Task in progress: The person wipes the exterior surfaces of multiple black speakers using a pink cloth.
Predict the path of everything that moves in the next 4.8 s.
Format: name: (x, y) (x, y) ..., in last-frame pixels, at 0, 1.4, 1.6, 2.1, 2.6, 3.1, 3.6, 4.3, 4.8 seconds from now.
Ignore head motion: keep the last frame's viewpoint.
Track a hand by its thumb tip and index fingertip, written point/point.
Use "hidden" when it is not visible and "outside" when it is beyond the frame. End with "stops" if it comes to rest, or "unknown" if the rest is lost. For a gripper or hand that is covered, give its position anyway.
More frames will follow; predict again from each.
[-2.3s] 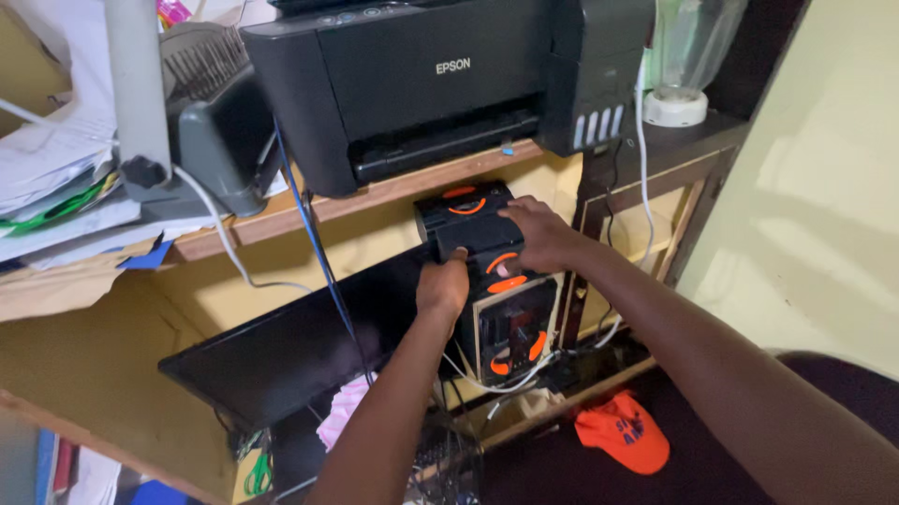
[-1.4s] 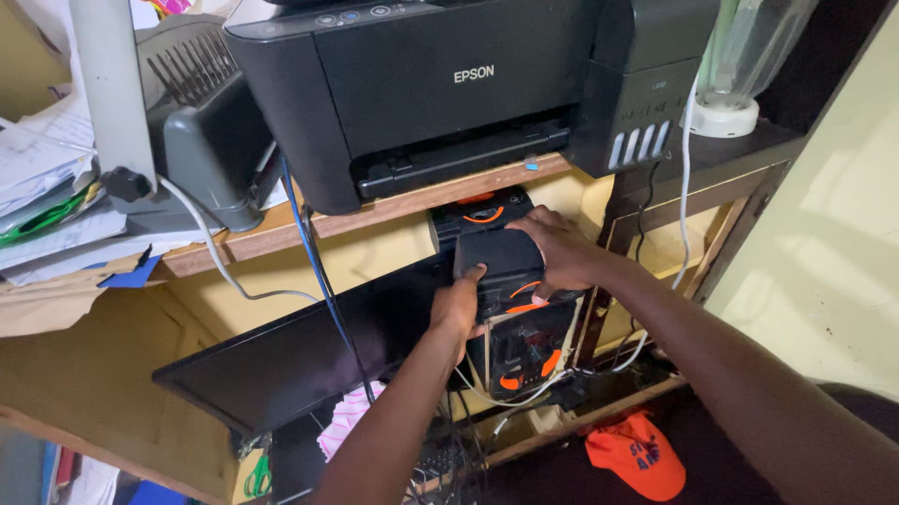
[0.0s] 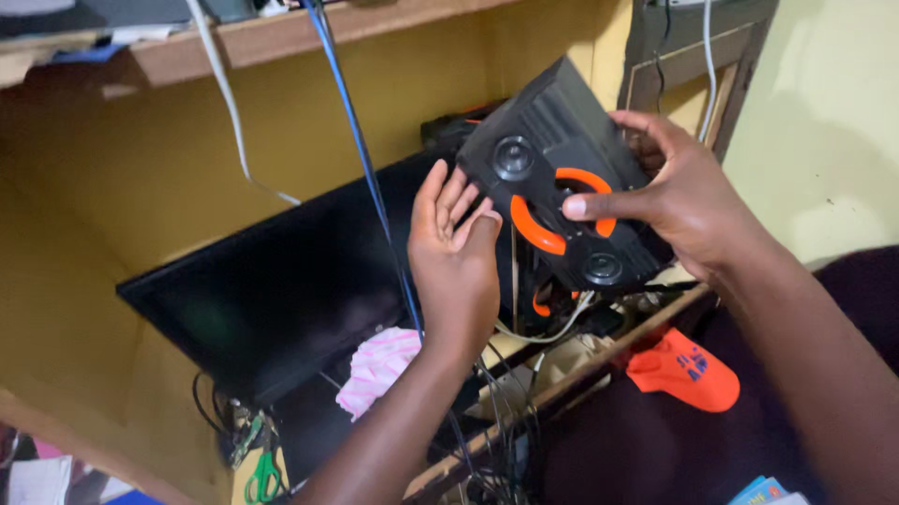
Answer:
small black speaker with orange trim: (565, 189) (362, 337) (341, 373) (330, 373) (327, 392) (396, 418) (413, 471) outside (423, 409)
pink cloth: (379, 370) (379, 370) (379, 370) (445, 364) (448, 392) (424, 438) (431, 440) (467, 377) (511, 445)
left hand: (488, 215)/(442, 165) (320, 436)/(334, 358) (320, 418)/(321, 359) (304, 414)/(301, 362) (303, 434)/(309, 371) (405, 464)/(370, 393) outside/(388, 429) outside/(375, 464) (434, 479)/(384, 398)
right hand: (574, 213)/(604, 122) (459, 349)/(449, 356) (428, 371)/(418, 372) (371, 375)/(365, 343) (451, 376)/(430, 346) (443, 404)/(399, 344) (447, 423)/(432, 334) (500, 376)/(491, 298) (515, 458)/(514, 356)

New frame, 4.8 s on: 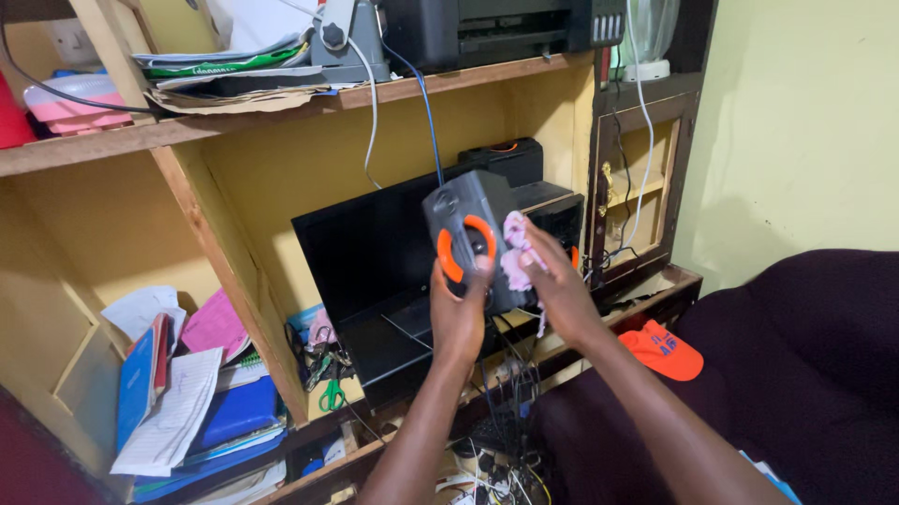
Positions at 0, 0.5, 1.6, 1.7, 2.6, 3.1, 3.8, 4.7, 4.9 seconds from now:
small black speaker with orange trim: (478, 245) (514, 238) (496, 249) (501, 248) (490, 240) (512, 186) (537, 93) (519, 111) (526, 97)
pink cloth: (521, 258) (563, 269) (495, 230) (501, 216) (503, 220) (563, 154) (565, 30) outside (494, 16)
left hand: (485, 265)/(455, 252) (500, 263)/(468, 241) (516, 300)/(459, 243) (518, 302)/(460, 240) (517, 286)/(449, 240) (523, 203)/(468, 175) (500, 90)/(489, 125) (479, 95)/(525, 109) (480, 82)/(536, 91)
right hand: (523, 258)/(522, 228) (573, 250)/(548, 230) (521, 227)/(498, 196) (523, 208)/(504, 179) (526, 227)/(501, 198) (559, 136)/(550, 149) (580, 36)/(568, 44) (527, 53)/outside (516, 106)/(505, 49)

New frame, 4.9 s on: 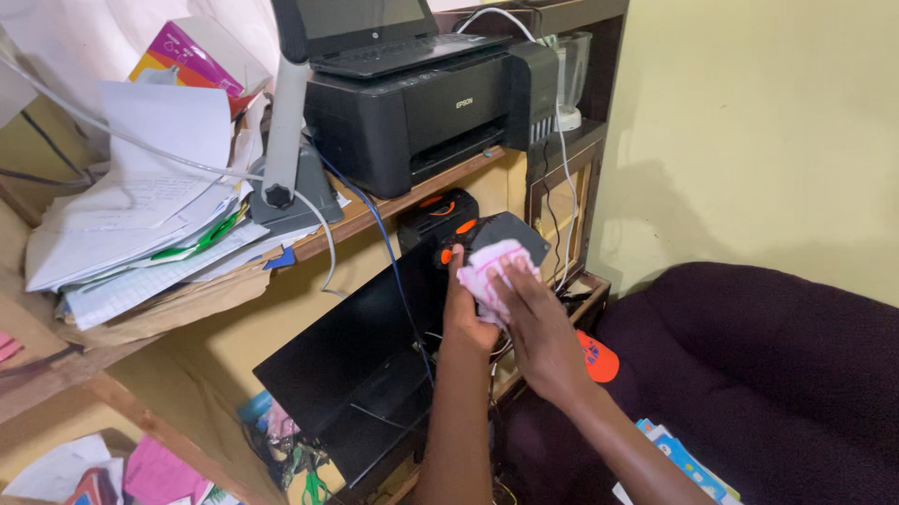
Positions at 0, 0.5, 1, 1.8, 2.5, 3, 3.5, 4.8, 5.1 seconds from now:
small black speaker with orange trim: (494, 257) (493, 265) (480, 272) (481, 266) (484, 277) (466, 286) (470, 289) (467, 289) (469, 298)
pink cloth: (494, 276) (486, 273) (499, 263) (482, 276) (512, 273) (517, 310) (487, 284) (456, 312) (504, 293)
left hand: (452, 248)/(500, 245) (454, 262)/(493, 256) (459, 264)/(490, 265) (445, 269)/(484, 271) (452, 279)/(493, 283) (447, 301)/(471, 288) (444, 299)/(465, 303) (438, 318)/(449, 324) (442, 304)/(466, 306)
right hand: (509, 318)/(495, 274) (506, 312)/(483, 272) (512, 290)/(495, 250) (508, 304)/(472, 268) (541, 295)/(513, 257) (533, 320)/(509, 288) (499, 288)/(481, 254) (473, 330)/(448, 298) (503, 275)/(510, 265)

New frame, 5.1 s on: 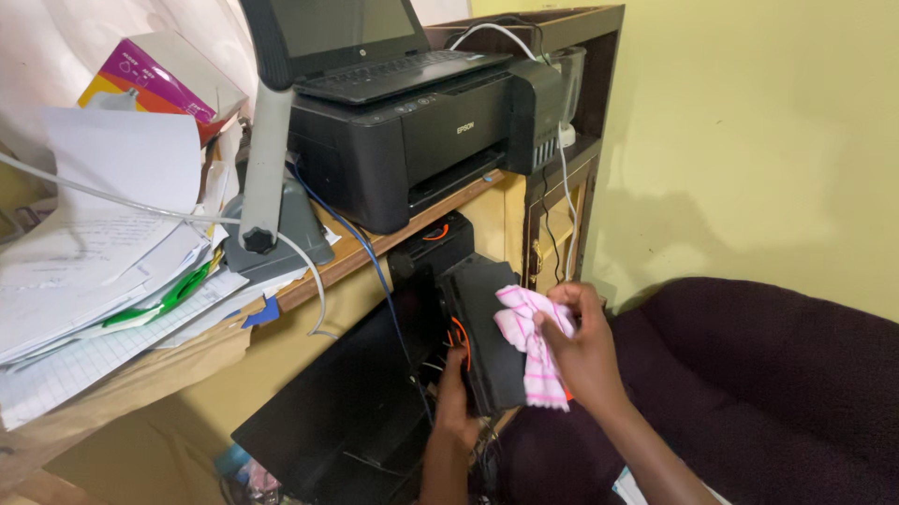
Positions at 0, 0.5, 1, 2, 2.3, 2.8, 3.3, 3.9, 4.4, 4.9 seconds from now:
small black speaker with orange trim: (490, 337) (497, 334) (519, 352) (514, 355) (522, 358) (503, 354) (513, 359) (506, 352) (516, 333) (514, 321)
pink cloth: (537, 338) (479, 367) (501, 285) (522, 310) (506, 325) (514, 362) (534, 338) (558, 348) (529, 357) (522, 346)
left hand: (462, 345)/(486, 344) (450, 339)/(498, 348) (497, 342)/(490, 332) (524, 353)/(482, 324) (533, 367)/(495, 325) (500, 371)/(464, 330) (512, 356)/(467, 333) (525, 394)/(465, 322) (540, 394)/(480, 315) (543, 383)/(474, 306)
right hand: (536, 318)/(542, 305) (504, 403)/(490, 355) (516, 293)/(513, 253) (541, 329)/(521, 283) (537, 364)/(498, 321) (543, 391)/(502, 362) (560, 351)/(537, 343) (563, 355)/(550, 331) (543, 374)/(514, 346) (535, 368)/(504, 346)

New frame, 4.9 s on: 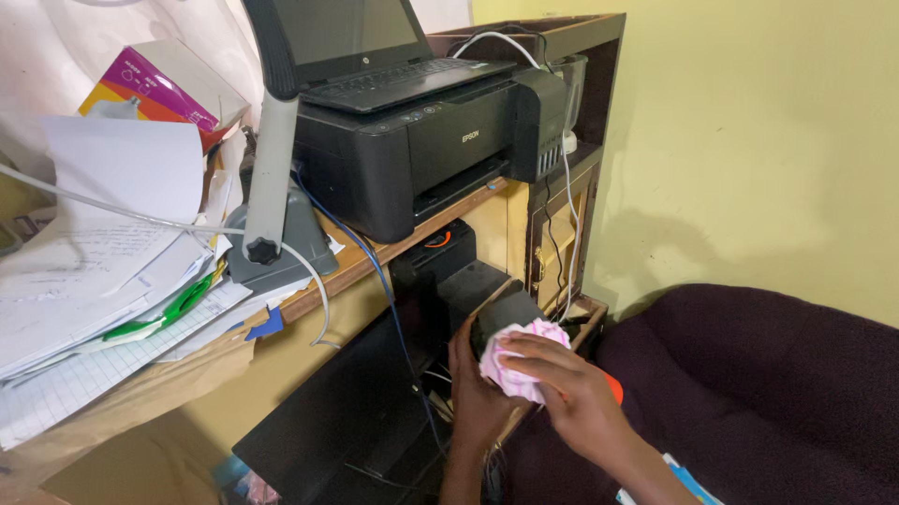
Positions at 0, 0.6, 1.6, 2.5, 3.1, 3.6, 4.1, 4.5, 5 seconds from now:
small black speaker with orange trim: (514, 331) (521, 336) (525, 335) (520, 329) (516, 350) (488, 342) (501, 358) (453, 349) (456, 361)
pink cloth: (523, 358) (535, 314) (526, 300) (503, 345) (536, 287) (541, 347) (530, 313) (525, 382) (517, 369)
left hand: (544, 395)/(473, 315) (544, 379)/(477, 310) (555, 375)/(485, 305) (525, 369)/(472, 315) (535, 388)/(472, 307) (491, 364)/(454, 310) (489, 352)/(457, 313) (428, 342)/(417, 318) (413, 354)/(419, 336)
right hand: (536, 380)/(505, 357) (535, 342)/(500, 323) (532, 303)/(522, 283) (510, 366)/(497, 359) (536, 292)/(523, 271) (539, 355)/(530, 338) (522, 318)/(517, 298) (534, 398)/(515, 378) (521, 384)/(505, 363)

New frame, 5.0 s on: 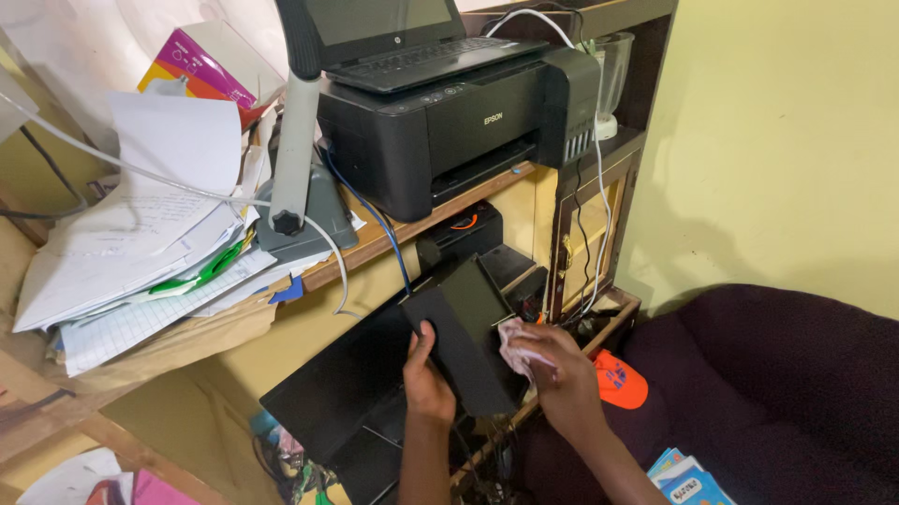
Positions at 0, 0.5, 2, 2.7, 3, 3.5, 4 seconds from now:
small black speaker with orange trim: (466, 337) (485, 350) (483, 320) (488, 323) (478, 331) (484, 328) (482, 315)
pink cloth: (521, 348) (504, 306) (509, 312) (517, 308) (528, 365) (521, 343) (506, 316)
left hand: (425, 327)/(433, 311) (454, 330)/(456, 309) (486, 317)/(447, 294) (486, 312)/(449, 295) (477, 317)/(448, 299) (494, 326)/(451, 299) (499, 328)/(462, 294)
right hand: (525, 363)/(510, 341) (500, 315)/(491, 298) (515, 324)/(502, 291) (516, 341)/(500, 305) (526, 409)/(504, 375) (510, 328)/(532, 307) (517, 326)/(521, 276)

